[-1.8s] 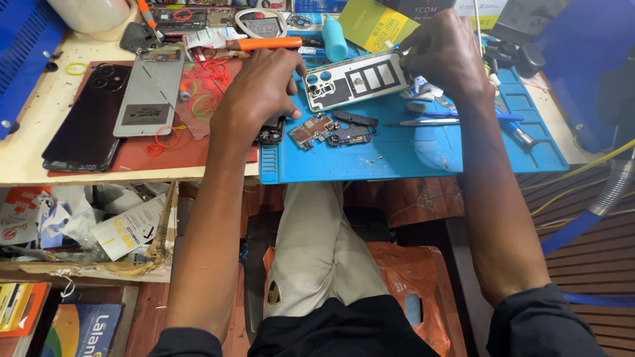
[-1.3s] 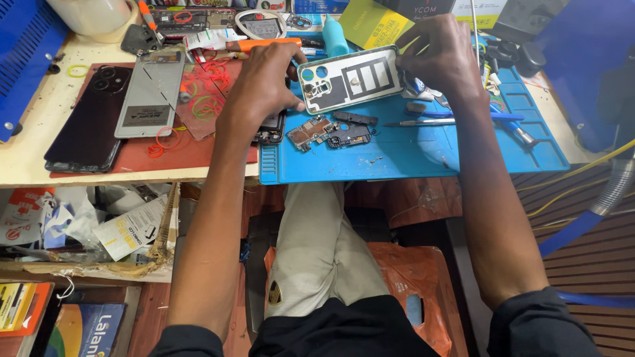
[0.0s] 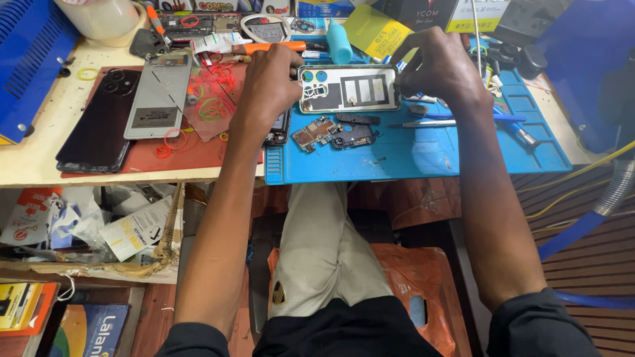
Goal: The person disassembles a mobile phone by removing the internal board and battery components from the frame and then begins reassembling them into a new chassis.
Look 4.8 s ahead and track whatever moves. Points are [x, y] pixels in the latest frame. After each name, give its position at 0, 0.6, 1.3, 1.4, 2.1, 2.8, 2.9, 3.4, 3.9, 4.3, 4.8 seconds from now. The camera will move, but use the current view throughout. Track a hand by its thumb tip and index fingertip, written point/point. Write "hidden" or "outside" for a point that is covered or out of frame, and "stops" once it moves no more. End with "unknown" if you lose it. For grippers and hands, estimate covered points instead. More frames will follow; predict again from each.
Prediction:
white phone back housing: [348, 88] [349, 94] [352, 105] stops
black phone frame with battery: [280, 122] [280, 122] [280, 122] [280, 122] [280, 122] [280, 122] [280, 122] [280, 111] [275, 113] [280, 105] [288, 85]
left hand: [297, 81]/[296, 63] [299, 90]/[303, 70] [305, 78]/[297, 62] [302, 77]/[293, 62] [299, 70]/[289, 67] [294, 103]/[246, 69] [296, 105]/[242, 64] [297, 105]/[241, 67] [297, 106]/[239, 63] [290, 97]/[250, 63] [287, 66]/[275, 40]
right hand: [406, 80]/[396, 60] [357, 102]/[353, 95] [370, 76]/[367, 67] [368, 80]/[366, 69] [370, 80]/[369, 73] [361, 102]/[353, 89] [362, 103]/[354, 89] [362, 106]/[353, 90] [359, 107]/[353, 92] stops

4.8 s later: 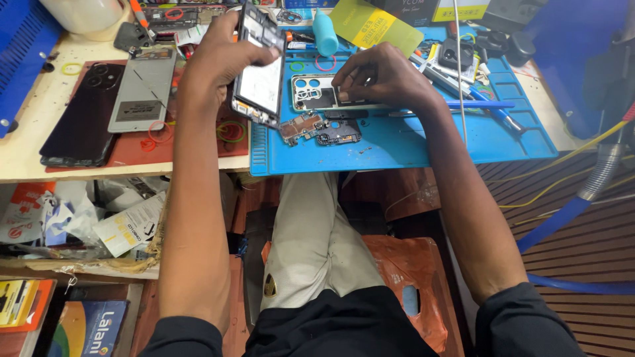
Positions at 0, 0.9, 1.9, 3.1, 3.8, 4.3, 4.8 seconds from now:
black phone frame with battery: [259, 65] [197, 46] [261, 90] [302, 77] [297, 97] [291, 99] [289, 95]
left hand: [274, 55]/[261, 28] [204, 2]/outside [280, 62]/[286, 44] [330, 58]/[338, 33] [335, 50]/[334, 46] [330, 48]/[331, 46] [325, 73]/[338, 37]
right hand: [345, 97]/[339, 83] [342, 117]/[330, 80] [328, 125]/[325, 117] [358, 44]/[357, 32] [353, 46]/[349, 33] [341, 55]/[349, 43] [343, 48]/[349, 41]

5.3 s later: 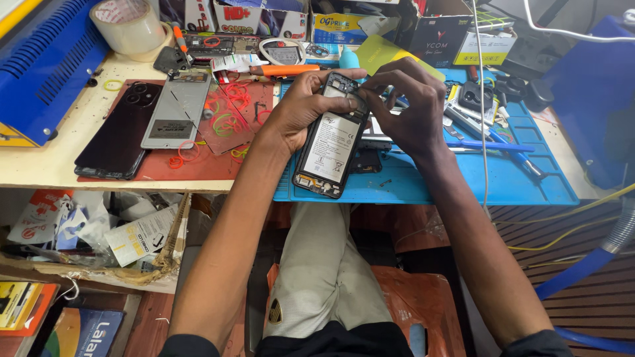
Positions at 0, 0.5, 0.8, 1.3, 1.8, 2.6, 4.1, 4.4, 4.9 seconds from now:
black phone frame with battery: [331, 136] [332, 136] [334, 136] [337, 137] [339, 136] [317, 123] [292, 121] [314, 127] [340, 134]
copper-shielded phone motherboard: hidden hidden hidden hidden hidden hidden [341, 129] [364, 104] [382, 74]
left hand: [351, 107]/[366, 72] [353, 109]/[364, 67] [354, 106]/[366, 62] [359, 107]/[370, 62] [362, 110]/[374, 65] [326, 82]/[335, 75] [293, 53]/[313, 55] [298, 43]/[338, 66] [339, 62]/[363, 78]
right hand: [365, 90]/[369, 83] [363, 90]/[368, 86] [364, 91]/[371, 85] [373, 90]/[369, 82] [378, 86]/[375, 80] [371, 84]/[371, 78] [354, 141]/[348, 115] [378, 105]/[373, 90] [394, 66]/[397, 44]

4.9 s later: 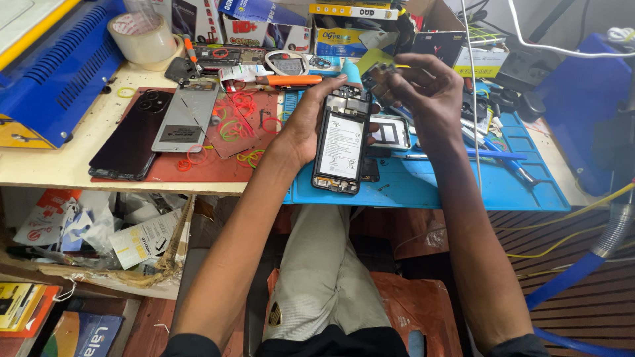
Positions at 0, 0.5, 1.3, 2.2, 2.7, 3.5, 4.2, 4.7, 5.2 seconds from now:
copper-shielded phone motherboard: [382, 84] [360, 96] [352, 103] [353, 104] [356, 106] [359, 106] [363, 107] [357, 107] [353, 105]
left hand: [342, 73]/[365, 88] [333, 65]/[367, 86] [332, 70]/[363, 90] [339, 82]/[370, 100] [342, 86]/[372, 97] [343, 86]/[368, 89] [348, 86]/[362, 84] [359, 96]/[359, 87] [353, 94]/[352, 85]
right hand: [393, 77]/[396, 57] [372, 89]/[376, 79] [362, 94]/[365, 86] [377, 84]/[368, 74] [380, 99]/[366, 83] [375, 91]/[367, 85] [377, 86]/[363, 74] [372, 84]/[362, 77] [369, 84]/[361, 77]

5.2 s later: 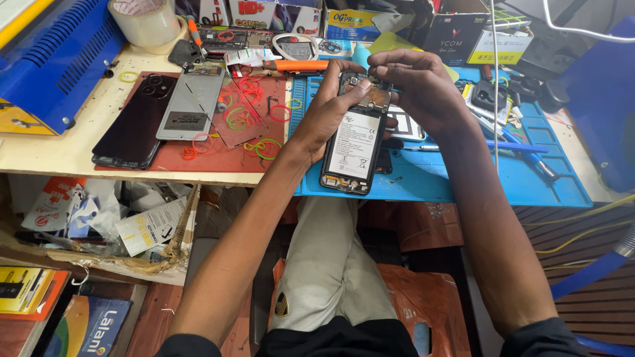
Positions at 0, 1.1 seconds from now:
copper-shielded phone motherboard: [367, 92] [352, 88]
left hand: [368, 81]/[366, 70] [366, 103]/[354, 71]
right hand: [385, 70]/[376, 62] [374, 85]/[374, 70]

